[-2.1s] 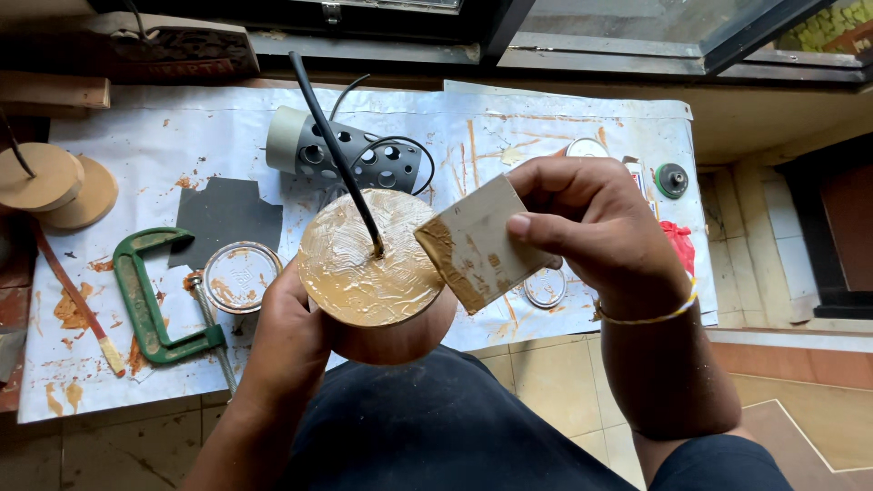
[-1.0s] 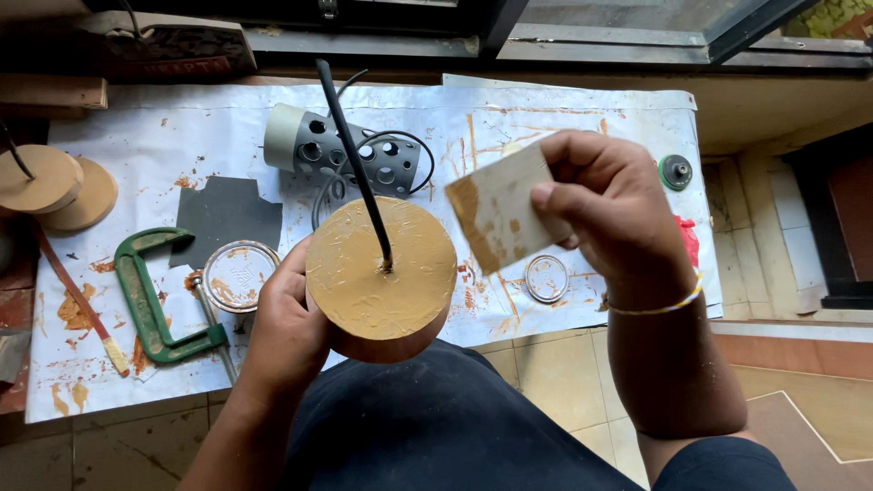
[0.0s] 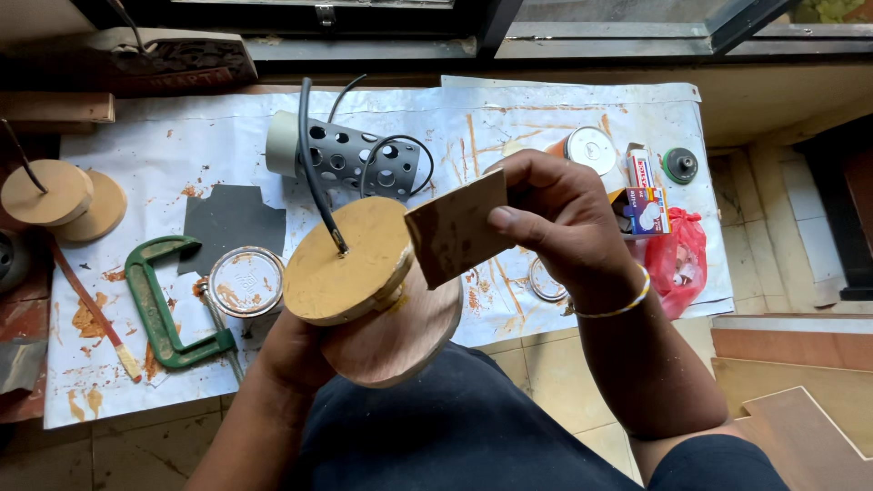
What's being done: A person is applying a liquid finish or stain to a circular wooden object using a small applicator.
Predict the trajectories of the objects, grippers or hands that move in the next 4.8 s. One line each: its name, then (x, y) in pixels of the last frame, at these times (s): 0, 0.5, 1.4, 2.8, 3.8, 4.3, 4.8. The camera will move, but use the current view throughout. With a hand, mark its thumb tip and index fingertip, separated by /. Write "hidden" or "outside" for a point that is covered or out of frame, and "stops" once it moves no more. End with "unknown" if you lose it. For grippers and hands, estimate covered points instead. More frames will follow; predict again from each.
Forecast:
wooden spool-shaped lamp base with black cord: (371, 289) (367, 290) (392, 312) (394, 309) (399, 234) (401, 259) (401, 266)
small square plywood applicator: (460, 229) (468, 215) (488, 242) (515, 168) (499, 178) (478, 236) (470, 229)
left hand: (343, 267)/(359, 233) (332, 278)/(366, 251) (369, 308)/(409, 267) (378, 285)/(402, 249) (411, 247)/(408, 220) (403, 271)/(408, 239) (406, 277)/(411, 242)
right hand: (491, 213)/(478, 191) (498, 197)/(486, 175) (523, 277)/(531, 275) (523, 196)/(548, 222) (506, 196)/(511, 192) (507, 230)/(497, 192) (498, 216)/(482, 179)

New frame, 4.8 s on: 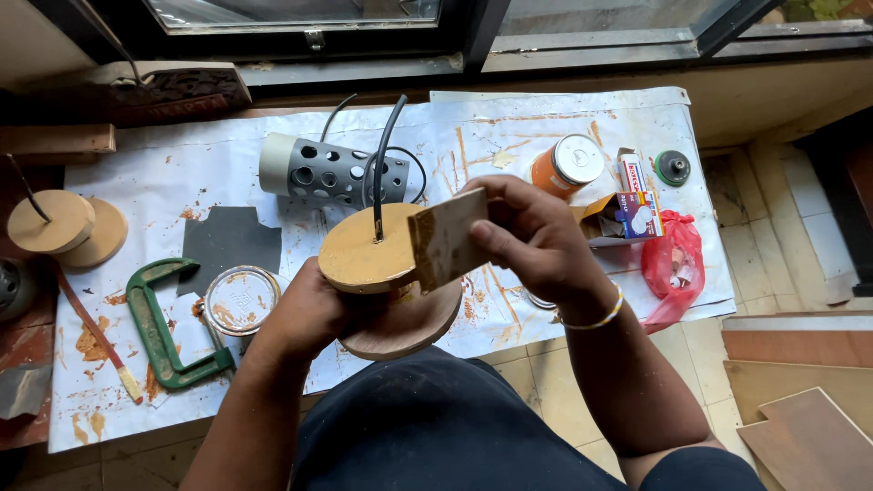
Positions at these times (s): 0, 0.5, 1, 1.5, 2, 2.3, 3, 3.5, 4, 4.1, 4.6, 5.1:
wooden spool-shaped lamp base with black cord: (389, 277) (386, 275) (385, 277) (387, 277) (392, 285) (387, 286) (400, 296) (396, 296) (405, 309) (403, 306) (398, 282) (392, 283)
small square plywood applicator: (450, 239) (428, 237) (403, 253) (469, 221) (462, 223) (490, 201) (473, 259) (520, 233) (484, 227) (491, 212) (483, 244) (469, 251)
left hand: (393, 288)/(398, 254) (399, 288)/(400, 247) (407, 286)/(406, 249) (400, 293)/(399, 253) (404, 297)/(414, 258) (393, 305)/(412, 267) (403, 312)/(421, 279) (401, 313)/(419, 270) (402, 319)/(426, 281) (400, 318)/(426, 282) (393, 297)/(420, 272) (394, 292)/(417, 260)
right hand: (476, 224)/(460, 190) (459, 226)/(444, 192) (431, 254)/(423, 216) (503, 215)/(491, 178) (490, 212)/(478, 178) (520, 201)/(511, 169) (482, 291)/(471, 303) (554, 228)/(561, 202) (496, 199)/(478, 180) (507, 183)/(497, 169) (503, 277)/(496, 272) (486, 288)/(479, 294)

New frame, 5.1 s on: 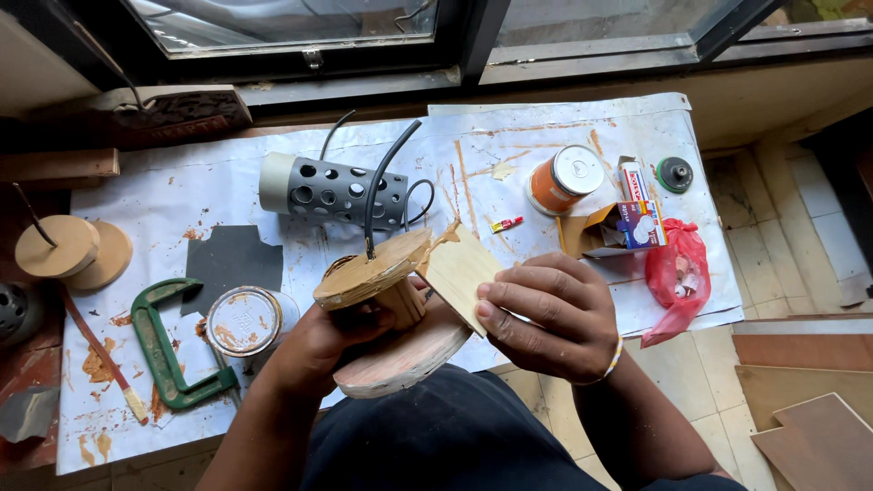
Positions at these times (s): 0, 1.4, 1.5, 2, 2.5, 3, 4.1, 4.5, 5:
wooden spool-shaped lamp base with black cord: (390, 306) (425, 280) (429, 274) (462, 273) (476, 274) (484, 270) (497, 288) (493, 292) (501, 303)
small square plywood applicator: (465, 274) (490, 270) (505, 268) (572, 245) (534, 246) (572, 202) (576, 250) (566, 258) (576, 259)
left hand: (391, 316)/(415, 281) (447, 287)/(443, 257) (446, 284)/(441, 259) (480, 285)/(469, 260) (494, 284)/(486, 256) (490, 285)/(486, 257) (528, 285)/(517, 293) (522, 292)/(516, 302) (532, 306)/(527, 313)
right hand: (483, 311)/(476, 318) (502, 302)/(497, 312) (518, 303)/(516, 311) (612, 226)/(608, 213) (566, 230)/(564, 213) (597, 209)/(590, 201) (580, 266)/(597, 272) (574, 283)/(576, 299) (589, 286)/(595, 298)

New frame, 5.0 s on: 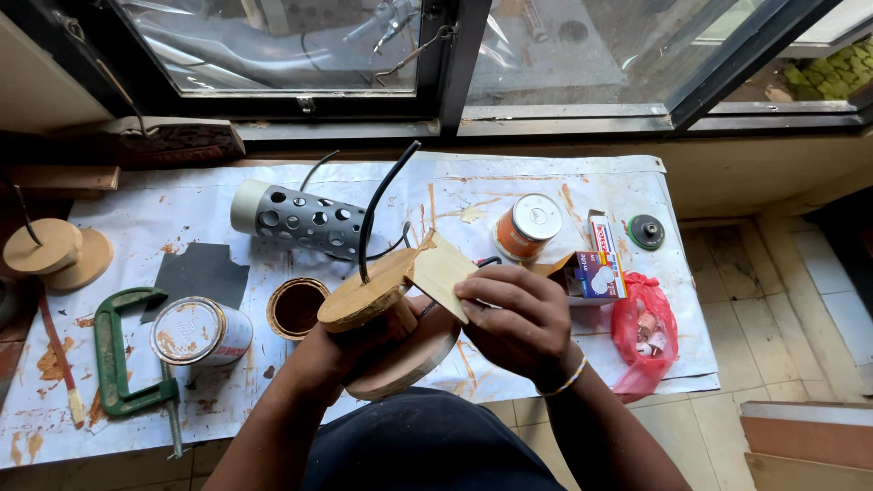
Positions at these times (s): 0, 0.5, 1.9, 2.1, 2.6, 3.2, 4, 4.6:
wooden spool-shaped lamp base with black cord: (387, 318) (386, 314) (303, 281) (264, 236) (213, 243) (188, 230) (155, 240) (163, 261)
small square plywood applicator: (445, 276) (448, 278) (477, 238) (360, 300) hidden hidden hidden hidden
left hand: (416, 323)/(414, 332) (400, 319)/(410, 293) (327, 273)/(345, 259) (283, 229)/(294, 234) (227, 239)/(238, 235) (201, 231)/(217, 223) (182, 237)/(208, 237) (188, 252)/(205, 252)
right hand: (455, 302)/(462, 315) (457, 323)/(471, 327) (495, 249)/(509, 244) (378, 301)/(368, 302) (275, 283)/(296, 293) (276, 291)/(289, 295) (310, 305)/(317, 299) (314, 311)/(313, 315)

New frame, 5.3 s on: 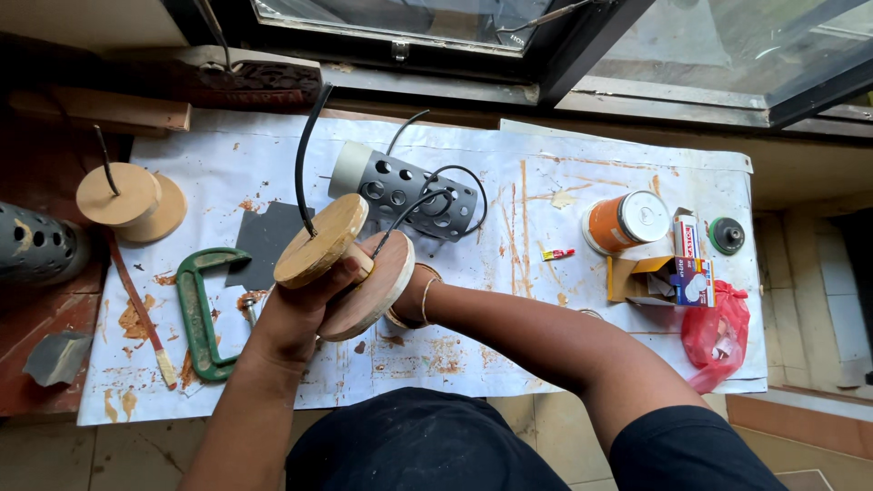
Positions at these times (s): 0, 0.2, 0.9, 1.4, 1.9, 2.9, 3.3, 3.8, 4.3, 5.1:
wooden spool-shaped lamp base with black cord: (345, 263) (346, 259) (352, 263) (360, 268) (362, 270) (356, 273) (361, 276) (373, 271) (379, 274) (427, 301)
small square plywood applicator: hidden hidden hidden (430, 271) (432, 268) (456, 288) (459, 284) (452, 278) (453, 280) (554, 291)
left hand: (373, 260)/(366, 265) (379, 254)/(370, 258) (380, 258)/(375, 255) (384, 265)/(379, 268) (390, 263)/(387, 273) (372, 271)/(375, 268) (379, 270)/(386, 265) (394, 268)/(393, 268) (404, 272)/(399, 271) (459, 308)/(452, 287)
right hand: (389, 287)/(385, 291) (392, 282)/(389, 285) (419, 275)/(416, 281) (434, 283)/(435, 277) (438, 282)/(436, 276) (457, 265)/(453, 258) (471, 280)/(472, 267) (464, 277)/(465, 265) (467, 282)/(469, 277) (551, 298)/(577, 298)

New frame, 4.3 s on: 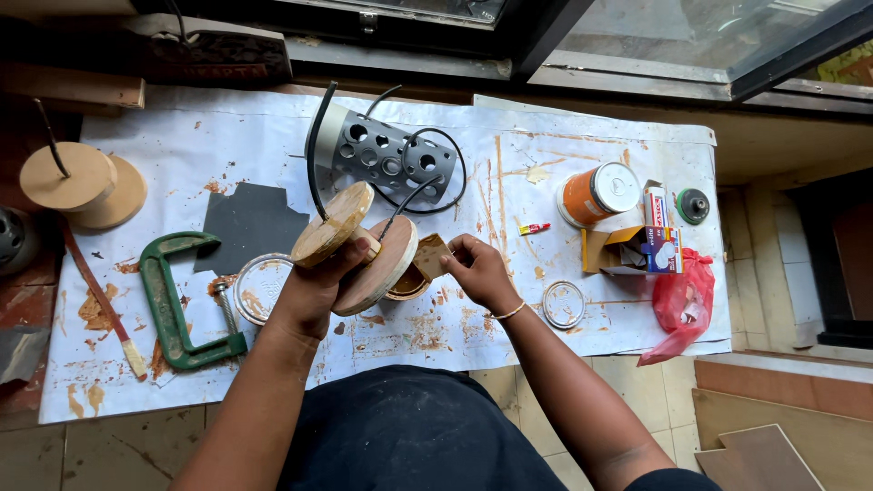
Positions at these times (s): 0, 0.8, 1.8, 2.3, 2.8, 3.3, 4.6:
wooden spool-shaped lamp base with black cord: (355, 245) (405, 269) (451, 282) (455, 285) (456, 290) (454, 296) (450, 286)
small square plywood applicator: (431, 256) (530, 252) (545, 276) (528, 245) (521, 249) (523, 254) (583, 284)
left hand: (380, 242)/(376, 242) (437, 273)/(429, 255) (478, 291)/(474, 277) (495, 288)/(477, 255) (501, 289)/(484, 248) (492, 302)/(477, 244) (444, 295)/(438, 222)
right hand: (445, 258)/(447, 254) (527, 260)/(552, 258) (566, 272)/(569, 282) (558, 254)/(558, 235) (553, 253)/(548, 234) (553, 257)/(549, 241) (604, 286)/(607, 261)

